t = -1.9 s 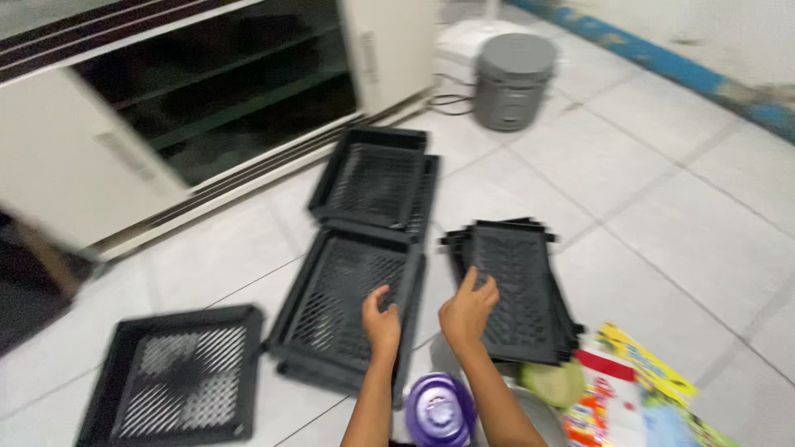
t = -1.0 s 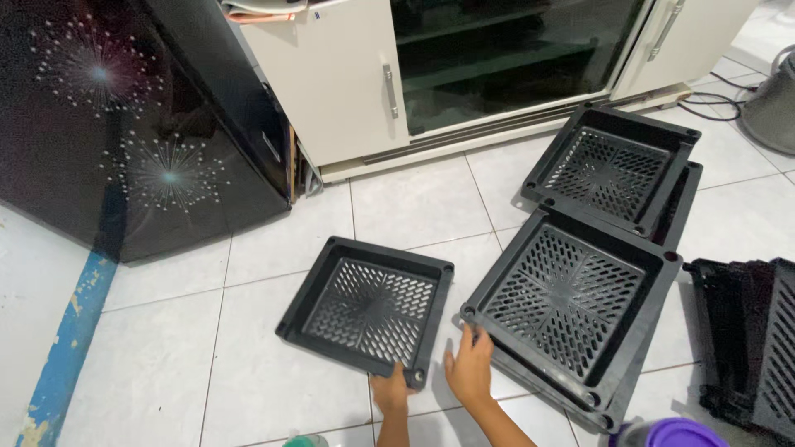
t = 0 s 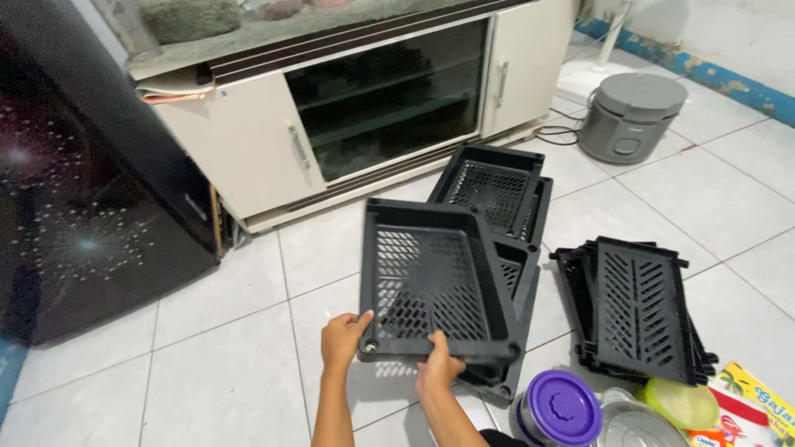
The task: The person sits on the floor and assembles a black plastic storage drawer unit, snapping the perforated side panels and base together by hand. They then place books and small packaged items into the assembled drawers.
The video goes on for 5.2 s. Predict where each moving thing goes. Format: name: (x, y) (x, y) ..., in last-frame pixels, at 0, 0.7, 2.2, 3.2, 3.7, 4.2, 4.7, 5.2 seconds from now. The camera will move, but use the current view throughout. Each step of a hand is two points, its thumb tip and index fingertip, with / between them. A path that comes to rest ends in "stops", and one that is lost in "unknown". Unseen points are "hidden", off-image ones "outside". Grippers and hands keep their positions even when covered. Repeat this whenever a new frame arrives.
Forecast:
black perforated plastic tray: (429, 283) (455, 296) (263, 296) (255, 303) (255, 303) (255, 303) (260, 304) (207, 349)
black perforated plastic tray: (509, 273) (469, 285) (286, 277) (277, 274) (277, 274) (277, 274) (270, 280) (209, 326)
black perforated plastic tray: (503, 325) (482, 304) (311, 318) (318, 312) (318, 312) (318, 312) (316, 315) (276, 335)
black perforated plastic tray: (488, 189) (488, 189) (488, 189) (487, 180) (474, 214) (440, 269) stops
black perforated plastic tray: (522, 217) (522, 217) (522, 217) (500, 212) (485, 261) (458, 325) stops
left hand: (369, 315)/(358, 323) (380, 350)/(397, 338) (257, 393)/(283, 373) (453, 270)/(448, 272) (431, 287)/(413, 293) (359, 356)/(349, 372) (306, 357)/(308, 366) (284, 381)/(290, 395)
right hand: (434, 333)/(450, 332) (478, 351)/(478, 355) (359, 329)/(377, 327) (501, 246)/(499, 249) (470, 298)/(466, 301) (401, 352)/(393, 365) (339, 349)/(367, 340) (316, 357)/(336, 337)

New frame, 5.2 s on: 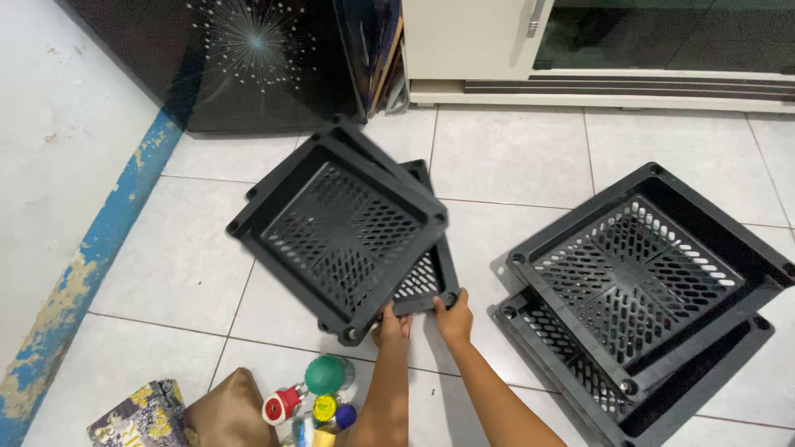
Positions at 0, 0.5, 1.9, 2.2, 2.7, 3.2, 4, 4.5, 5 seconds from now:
black perforated plastic tray: (338, 233) (196, 315) stops
black perforated plastic tray: (348, 211) (187, 299) stops
black perforated plastic tray: (407, 255) (346, 268) stops
black perforated plastic tray: (640, 273) (649, 285) (585, 257) (648, 266) (553, 325) (513, 327) (534, 349) (564, 355) (536, 361)
black perforated plastic tray: (627, 354) (627, 354) (502, 328) (479, 249) (359, 225) (383, 257) (367, 258) (361, 249) (361, 249)
left hand: (390, 299)/(388, 313) (473, 316)/(465, 323) (479, 336)/(479, 342) (464, 307)/(462, 314) (385, 309)/(374, 306) (393, 312)/(390, 310) (402, 306)/(395, 301) (496, 381)/(448, 363) (437, 377)/(416, 361)
right hand: (435, 297)/(463, 287) (533, 328)/(568, 313) (652, 357)/(655, 352) (672, 368)/(668, 364) (572, 403)/(577, 400) (587, 391)/(602, 381) (597, 417)/(633, 388) (525, 384)/(582, 371) (608, 423)/(640, 389)

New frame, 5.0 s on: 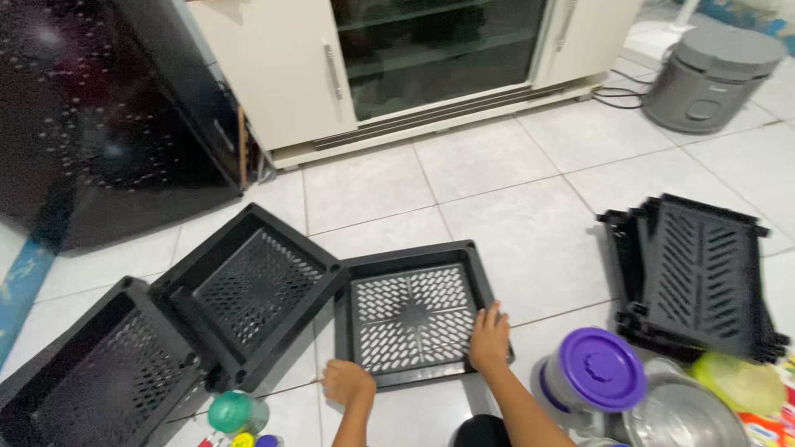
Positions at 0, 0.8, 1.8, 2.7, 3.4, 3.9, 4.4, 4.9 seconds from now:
black perforated plastic tray: (414, 315) (416, 310) (416, 310) (416, 310) (438, 313) stops
black slotted side panel: (704, 276) (693, 271) (447, 247) (383, 276) (361, 307) (356, 314) (354, 310) (360, 316)
left hand: (347, 367)/(325, 363) (633, 307)/(612, 300) (441, 313)/(430, 302) (310, 295)/(327, 297) (376, 355)/(362, 347) (373, 363)/(384, 355) stops
right hand: (477, 336)/(484, 301) (721, 315)/(740, 315) (404, 278)/(440, 253) (393, 278)/(412, 258) (382, 297)/(391, 272) (376, 299)/(387, 277) (372, 293)/(382, 275) (382, 307)/(393, 287)

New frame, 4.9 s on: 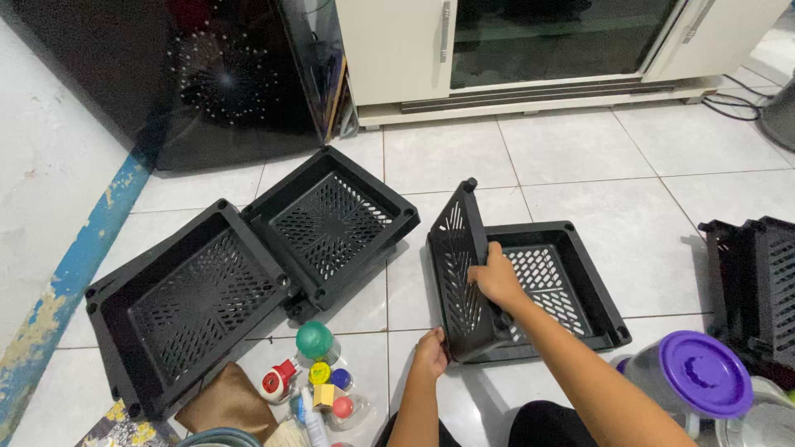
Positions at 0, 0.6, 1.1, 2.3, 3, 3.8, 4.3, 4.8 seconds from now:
black perforated plastic tray: (524, 293) (525, 294) (525, 292) (527, 303) (509, 304) (512, 300) (514, 314) (513, 308)
black slotted side panel: (465, 273) (462, 275) (455, 273) (456, 297) (477, 292) (489, 290) (478, 288) (458, 281)
left hand: (441, 323)/(453, 318) (444, 324)/(453, 320) (444, 323)/(453, 317) (431, 270)/(448, 279) (420, 253)/(436, 259) (429, 245)/(441, 255) (430, 247)/(439, 256) (419, 262)/(429, 264)
right hand: (472, 273)/(485, 257) (473, 273)/(488, 262) (462, 279)/(475, 264) (447, 235)/(468, 222) (486, 227)/(492, 214) (513, 231)/(518, 212) (497, 220)/(502, 207) (473, 276)/(486, 240)

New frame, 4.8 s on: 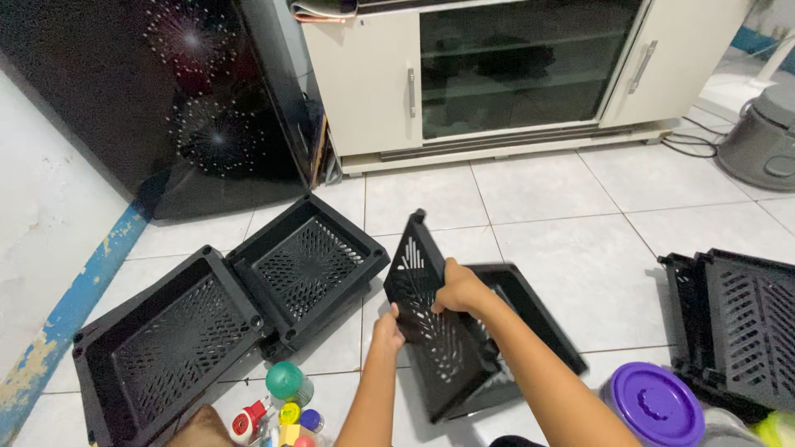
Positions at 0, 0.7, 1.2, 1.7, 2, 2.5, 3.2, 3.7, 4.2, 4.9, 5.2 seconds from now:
black perforated plastic tray: (491, 341) (470, 294) stops
black slotted side panel: (435, 317) (487, 339) (478, 341) (456, 351) (462, 351) (483, 356) (455, 347) (455, 347) (455, 347) (455, 347) (453, 338)
black slotted side panel: (755, 325) (755, 325) (755, 325) (755, 325) (755, 325) (755, 325) (755, 325) (761, 341) (721, 301) (603, 273) (619, 273)
left hand: (396, 299)/(407, 300) (469, 314)/(457, 329) (466, 318)/(456, 332) (529, 318)/(517, 330) (529, 320)/(518, 332) (430, 292)/(419, 309) (534, 294)/(525, 286) (686, 350)/(669, 343) (678, 320)/(669, 313) (557, 279)/(556, 270) (521, 311)/(465, 309)
right hand: (435, 309)/(448, 274) (487, 347)/(477, 326) (475, 353)/(478, 322) (553, 298)/(555, 317) (553, 297)/(554, 316) (457, 307)/(468, 327) (578, 301)/(580, 293) (688, 365)/(696, 368) (667, 349)/(671, 348) (661, 304)/(669, 301) (665, 315)/(679, 310)

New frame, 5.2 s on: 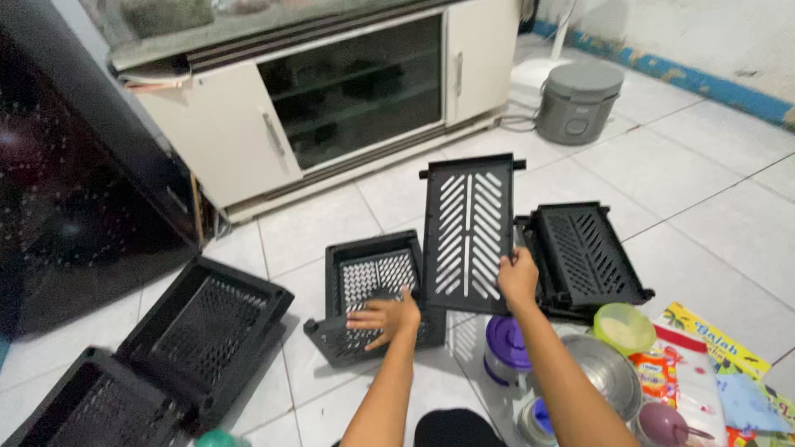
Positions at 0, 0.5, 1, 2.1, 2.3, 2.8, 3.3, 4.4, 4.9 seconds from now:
black perforated plastic tray: (376, 286) (389, 299) (384, 320) (384, 320) (384, 320) (379, 323) (378, 318) (376, 310) (376, 310)
black slotted side panel: (370, 333) (344, 314) (317, 300) (305, 308) stops
black slotted side panel: (468, 233) (465, 212) (414, 234) (445, 259) (450, 272) (449, 273) (441, 273) (427, 259) (432, 268)
left hand: (406, 289)/(362, 303) (356, 305)/(335, 281) (380, 268)/(369, 248) (308, 336)/(285, 314) (318, 323)/(303, 305) (434, 339)/(421, 311) (441, 321)/(434, 300) (439, 263)/(423, 243) (420, 259)/(419, 257)
right hand: (504, 255)/(513, 249) (466, 257)/(481, 245) (407, 282)/(413, 271) (461, 264)/(466, 254) (465, 265)/(468, 259) (461, 265)/(463, 261) (450, 270)/(455, 261) (435, 290)/(449, 271) (428, 290)/(450, 269)

